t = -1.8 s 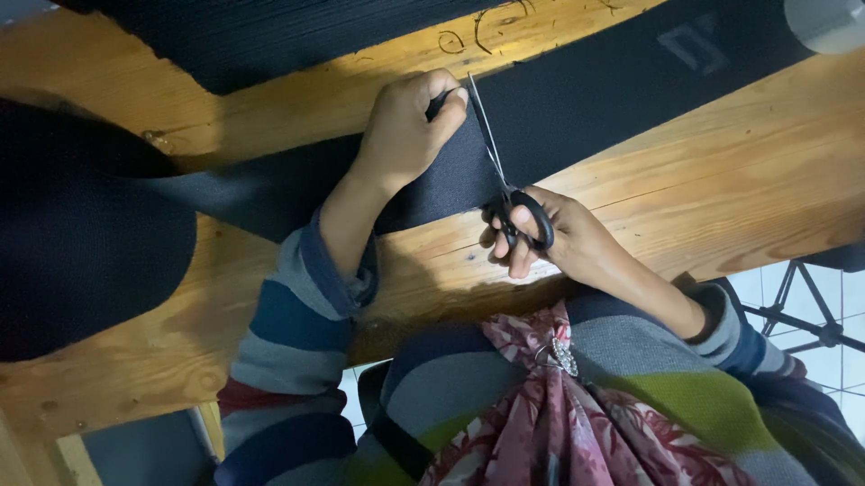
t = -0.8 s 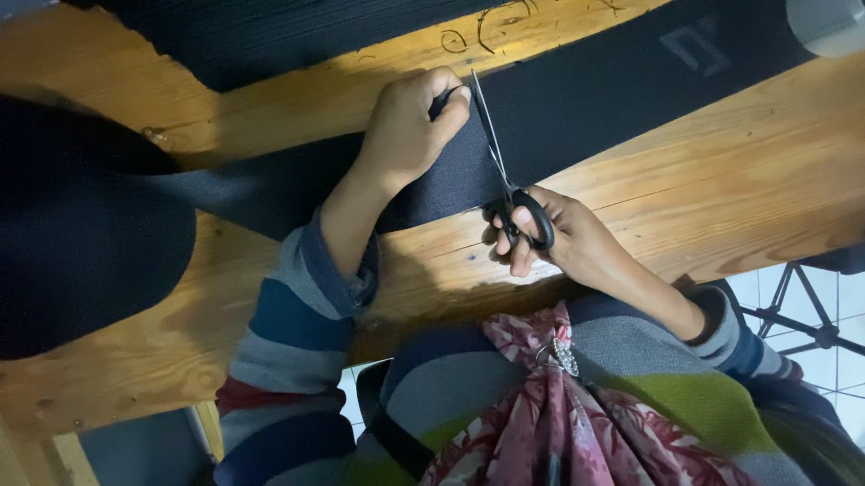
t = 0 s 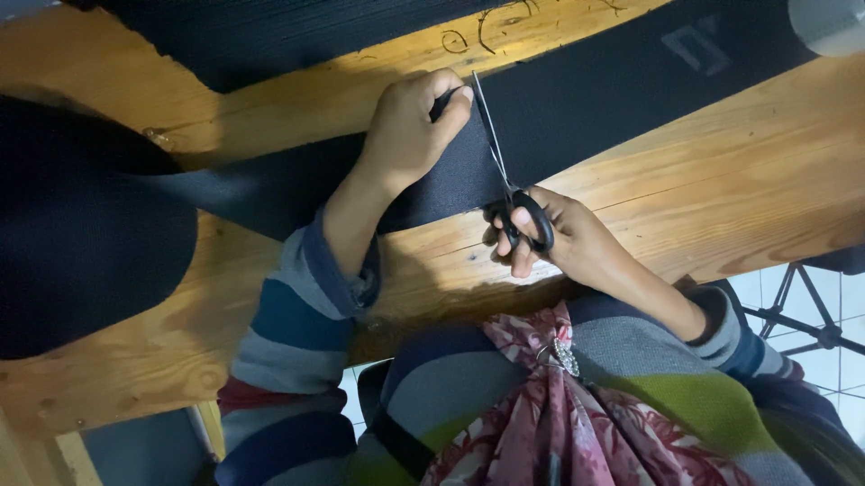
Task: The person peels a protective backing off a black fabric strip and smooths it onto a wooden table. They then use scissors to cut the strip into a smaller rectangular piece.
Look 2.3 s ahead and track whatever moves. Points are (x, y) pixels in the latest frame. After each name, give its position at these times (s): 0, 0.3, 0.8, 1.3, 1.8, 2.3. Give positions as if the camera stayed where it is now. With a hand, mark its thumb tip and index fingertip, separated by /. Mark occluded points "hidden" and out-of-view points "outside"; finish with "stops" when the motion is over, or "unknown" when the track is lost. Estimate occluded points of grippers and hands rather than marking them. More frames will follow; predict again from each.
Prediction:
left hand: (466, 93)/(444, 119) (470, 95)/(449, 119) (471, 95)/(441, 118) (470, 95)/(442, 118) (492, 96)/(461, 113) (488, 94)/(470, 112)

